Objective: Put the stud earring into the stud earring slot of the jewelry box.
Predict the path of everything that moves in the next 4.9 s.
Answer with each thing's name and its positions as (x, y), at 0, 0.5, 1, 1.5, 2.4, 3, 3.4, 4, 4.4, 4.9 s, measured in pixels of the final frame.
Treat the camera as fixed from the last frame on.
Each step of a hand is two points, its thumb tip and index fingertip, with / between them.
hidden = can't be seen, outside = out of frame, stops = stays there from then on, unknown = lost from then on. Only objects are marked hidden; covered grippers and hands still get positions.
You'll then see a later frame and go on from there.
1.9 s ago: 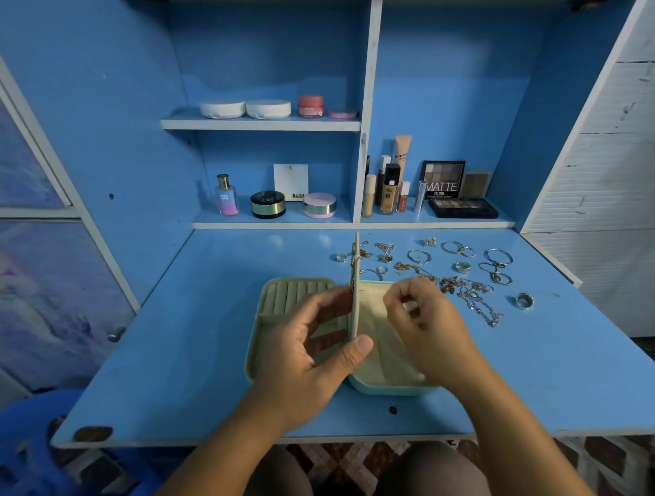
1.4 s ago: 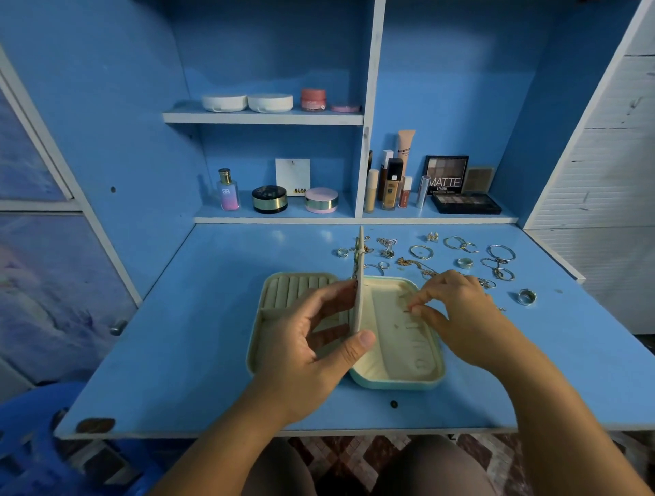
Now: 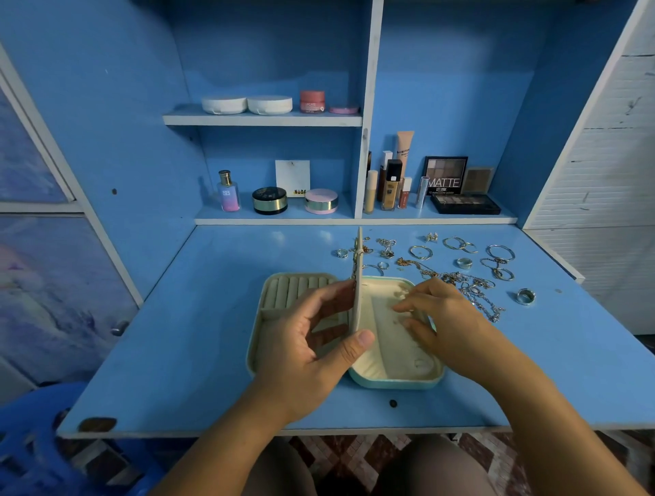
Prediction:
right hand: (404, 318)/(396, 306) (393, 321)/(390, 314) (388, 303)/(390, 302) (396, 285)/(385, 288) (382, 284)/(380, 292) (396, 320)/(391, 318) (405, 315)/(402, 311) (399, 311)/(394, 309) (393, 322)/(393, 321) (370, 289)/(365, 292)

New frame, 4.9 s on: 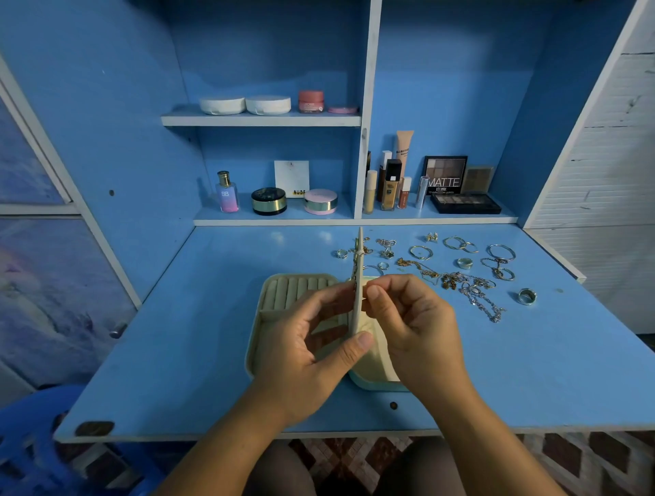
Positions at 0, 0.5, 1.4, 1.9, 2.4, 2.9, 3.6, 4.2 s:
cream perforated earring panel of the jewelry box: (358, 281) (359, 282) (361, 283) (373, 289) (392, 324) (394, 330) stops
small squarish silver stud earring: hidden hidden hidden hidden (367, 237) (367, 237) (368, 237) (379, 324)
left hand: (368, 332)/(357, 285) (367, 331)/(359, 284) (368, 333)/(360, 284) (376, 338)/(371, 291) (346, 311)/(335, 268) (338, 304)/(330, 269) (333, 302)/(328, 267) (337, 305)/(332, 275)
right hand: (369, 290)/(365, 293) (364, 286)/(360, 289) (369, 291)/(368, 289) (388, 282)/(382, 276) (432, 319)/(423, 301) (413, 271)/(413, 259) (369, 230)/(371, 231) (384, 327)/(381, 328)

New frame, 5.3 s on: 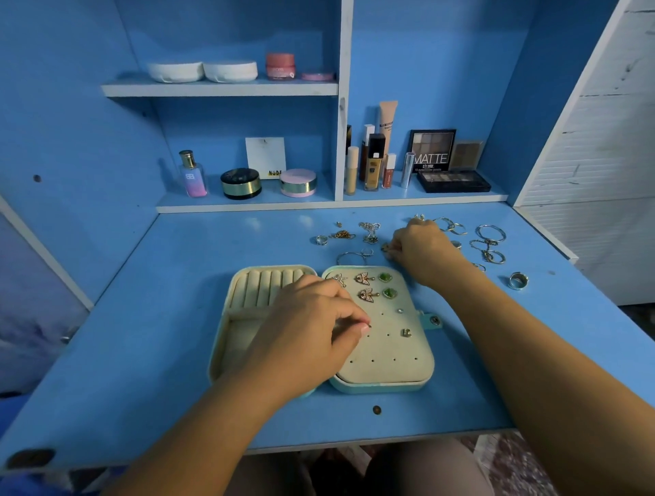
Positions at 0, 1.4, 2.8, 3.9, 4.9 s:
cream perforated earring panel of the jewelry box: (379, 324) (379, 324) (381, 313) (334, 287) (331, 285)
small squarish silver stud earring: (368, 326) hidden (396, 330) hidden hidden
left hand: (372, 319)/(372, 317) (380, 323)/(395, 318) (408, 373)/(388, 317) (342, 353)/(332, 306) (340, 354)/(332, 308)
right hand: (387, 247)/(398, 246) (401, 259)/(408, 277) (407, 244)/(410, 258) (390, 306)/(383, 306) (376, 316)/(384, 318)

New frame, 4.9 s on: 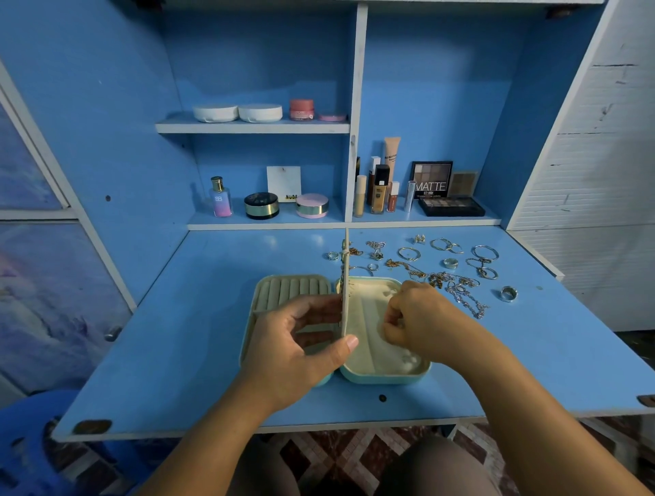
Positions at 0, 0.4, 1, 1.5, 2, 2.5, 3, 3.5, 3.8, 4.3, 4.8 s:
cream perforated earring panel of the jewelry box: (345, 286) (346, 285) (347, 285) (348, 285) (350, 287) (365, 292) (382, 326) stops
small squarish silver stud earring: hidden hidden hidden hidden hidden (365, 302) (390, 334) stops
left hand: (352, 340)/(346, 305) (353, 343)/(346, 304) (352, 340)/(347, 304) (352, 340)/(347, 302) (353, 339)/(347, 301) (364, 341)/(356, 295) (320, 311)/(312, 277) (314, 306)/(312, 275) stops
right hand: (382, 318)/(388, 322) (361, 305)/(360, 309) (353, 300)/(355, 307) (354, 299)/(355, 307) (354, 299)/(353, 306) (396, 280)/(387, 274) (406, 326)/(408, 304) (359, 244)/(357, 244) (351, 236)/(356, 241) (345, 233)/(347, 235) (342, 236)/(346, 238)

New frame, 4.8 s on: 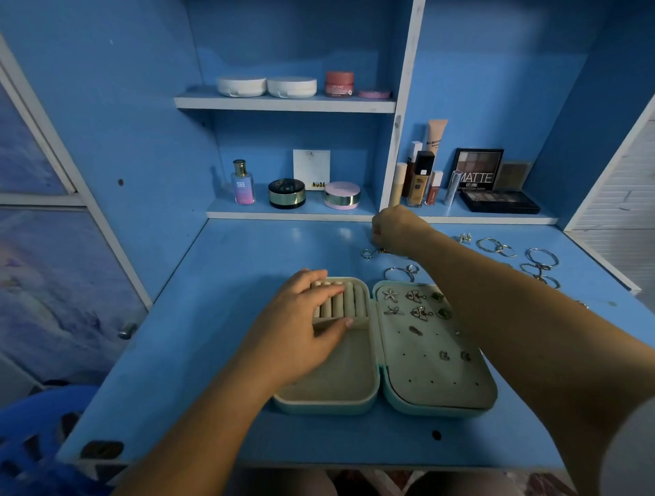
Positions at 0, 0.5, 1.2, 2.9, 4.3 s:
cream perforated earring panel of the jewelry box: (433, 345) (433, 345) (433, 345) (433, 345) (436, 324)
small squarish silver stud earring: (444, 356) (444, 356) (444, 356) (444, 356) (435, 331)
left hand: (352, 317)/(347, 278) (352, 319)/(346, 281) (415, 329)/(415, 316) (416, 340)/(424, 344) (457, 412)/(420, 327)
right hand: (377, 231)/(381, 234) (401, 347)/(400, 345) (454, 252)/(453, 251) (453, 274)/(457, 288) (463, 245)/(456, 252)

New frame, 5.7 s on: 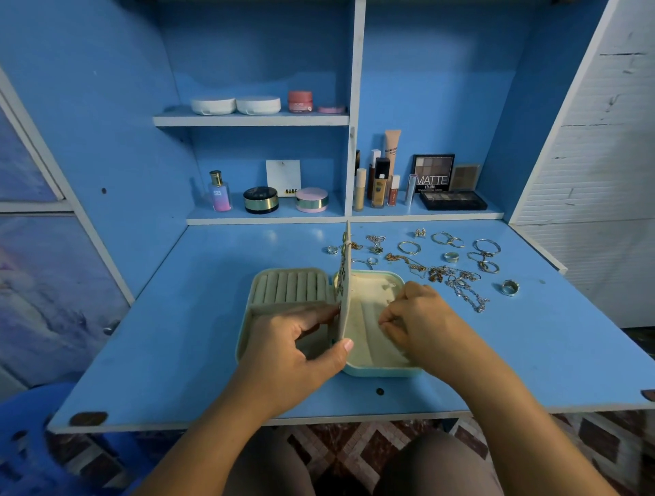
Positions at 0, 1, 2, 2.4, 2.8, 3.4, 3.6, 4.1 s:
cream perforated earring panel of the jewelry box: (345, 286) (345, 285) (348, 285) (347, 284) (376, 298) (379, 319) stops
small squarish silver stud earring: hidden hidden hidden hidden (380, 304) (388, 328) stops
small elongated metal stud earring: hidden hidden hidden hidden (364, 314) (370, 329) stops
left hand: (346, 338)/(351, 309) (347, 339)/(350, 306) (350, 341)/(348, 304) (351, 342)/(347, 305) (366, 337)/(349, 293) (332, 295)/(319, 270) stops
right hand: (383, 315)/(379, 318) (353, 303)/(348, 309) (351, 304)/(348, 310) (346, 299)/(346, 311) (420, 280)/(391, 286) (408, 321)/(412, 307) (416, 289)/(425, 294) (403, 246)/(396, 246)

